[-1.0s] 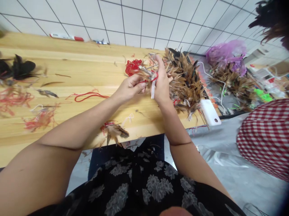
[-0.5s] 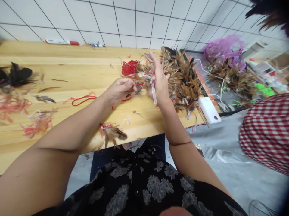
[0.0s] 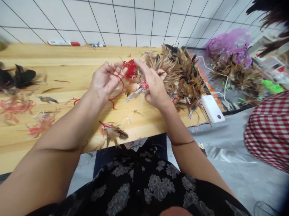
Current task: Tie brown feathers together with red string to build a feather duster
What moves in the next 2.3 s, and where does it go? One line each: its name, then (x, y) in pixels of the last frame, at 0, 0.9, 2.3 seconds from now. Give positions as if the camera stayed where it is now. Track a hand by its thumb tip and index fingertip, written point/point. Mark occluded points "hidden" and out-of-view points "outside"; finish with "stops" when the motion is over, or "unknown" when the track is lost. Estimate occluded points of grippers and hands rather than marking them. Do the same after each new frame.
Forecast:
short brown feather bundle: (158, 71) (146, 80) (87, 18)
length of red string: (118, 87) (120, 90) (104, 98)
left hand: (114, 67)/(106, 68) (112, 59)/(109, 66) (97, 67)/(93, 75)
right hand: (140, 86)/(132, 61) (121, 104)/(108, 102) (158, 74)/(162, 60)

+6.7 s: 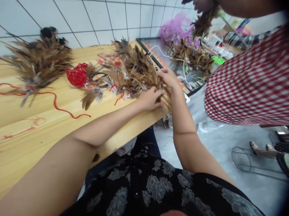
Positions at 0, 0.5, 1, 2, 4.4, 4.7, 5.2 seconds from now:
long brown and black feather duster: (141, 69) (135, 64) (132, 42) (129, 59) (125, 59) stops
left hand: (161, 104)/(163, 95) (135, 79)/(135, 77) (155, 85)/(150, 86) (142, 84)/(141, 86) unknown
right hand: (155, 69)/(158, 72) (148, 79)/(150, 76) (154, 53)/(149, 57) (148, 77)/(151, 77) unknown

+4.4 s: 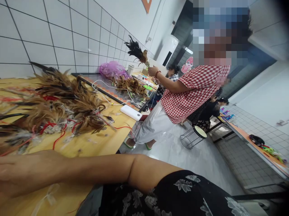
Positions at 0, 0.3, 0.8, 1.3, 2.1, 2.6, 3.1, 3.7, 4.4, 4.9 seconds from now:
small brown feather tuft: outside outside outside outside outside hidden hidden outside (25, 97) hidden

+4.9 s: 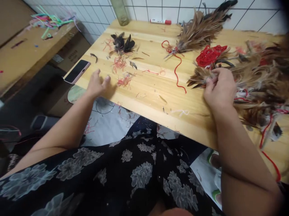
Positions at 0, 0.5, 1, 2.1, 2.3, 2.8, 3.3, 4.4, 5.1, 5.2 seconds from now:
length of red string: (177, 68) (177, 68) (177, 68) (177, 68) (177, 62) (174, 64) stops
clump of red thread scraps: (119, 64) (119, 64) hidden (150, 57) stops
left hand: (112, 75)/(103, 68) (139, 55)/(138, 48) unknown
right hand: (207, 83)/(211, 71) (209, 84)/(210, 75) (202, 84)/(204, 75) (214, 122)/(210, 123) (226, 138)/(222, 138) (245, 178)/(241, 174) (183, 154)/(186, 151) unknown

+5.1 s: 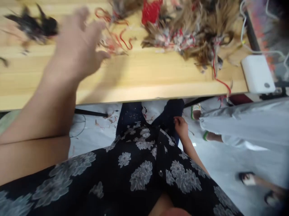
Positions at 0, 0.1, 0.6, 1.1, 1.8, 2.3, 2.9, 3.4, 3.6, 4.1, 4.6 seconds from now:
long brown and black feather duster: (217, 21) (217, 21) (217, 21) (217, 21) (217, 21) (217, 21) (217, 21) (217, 21) (217, 21) (217, 4) (221, 12)
length of red string: (121, 36) (121, 36) (113, 23) (116, 21) stops
small brown feather tuft: (154, 38) (154, 38) (154, 38) (154, 38) (154, 38) (154, 38) (149, 33) (149, 25) (148, 21) stops
right hand: (176, 120)/(173, 119) (173, 117)/(168, 117) (157, 82)/(153, 86) (126, 62)/(127, 65) (138, 52)/(133, 48) (147, 51)/(145, 45) (154, 40)/(152, 38) (166, 38)/(164, 40) (167, 40)/(163, 40) (216, 38)/(213, 40) (212, 51)/(212, 53)

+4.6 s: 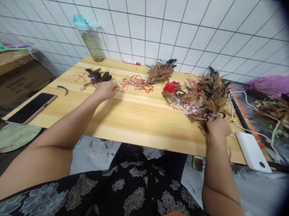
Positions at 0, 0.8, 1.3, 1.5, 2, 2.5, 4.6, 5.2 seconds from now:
long brown and black feather duster: (214, 95) outside (276, 67) (254, 63) (224, 86) (227, 69) (200, 61) (194, 73)
black-handled scissors: (180, 93) (180, 93) (182, 91) (183, 86) (189, 74) (215, 108) (191, 104) (189, 99)
right hand: (209, 118)/(209, 120) (244, 114)/(235, 118) (233, 127)/(227, 130) (223, 127)/(220, 127) (230, 122)/(225, 130) (221, 114)/(226, 123) (201, 108)/(194, 113) (209, 116)/(206, 118)

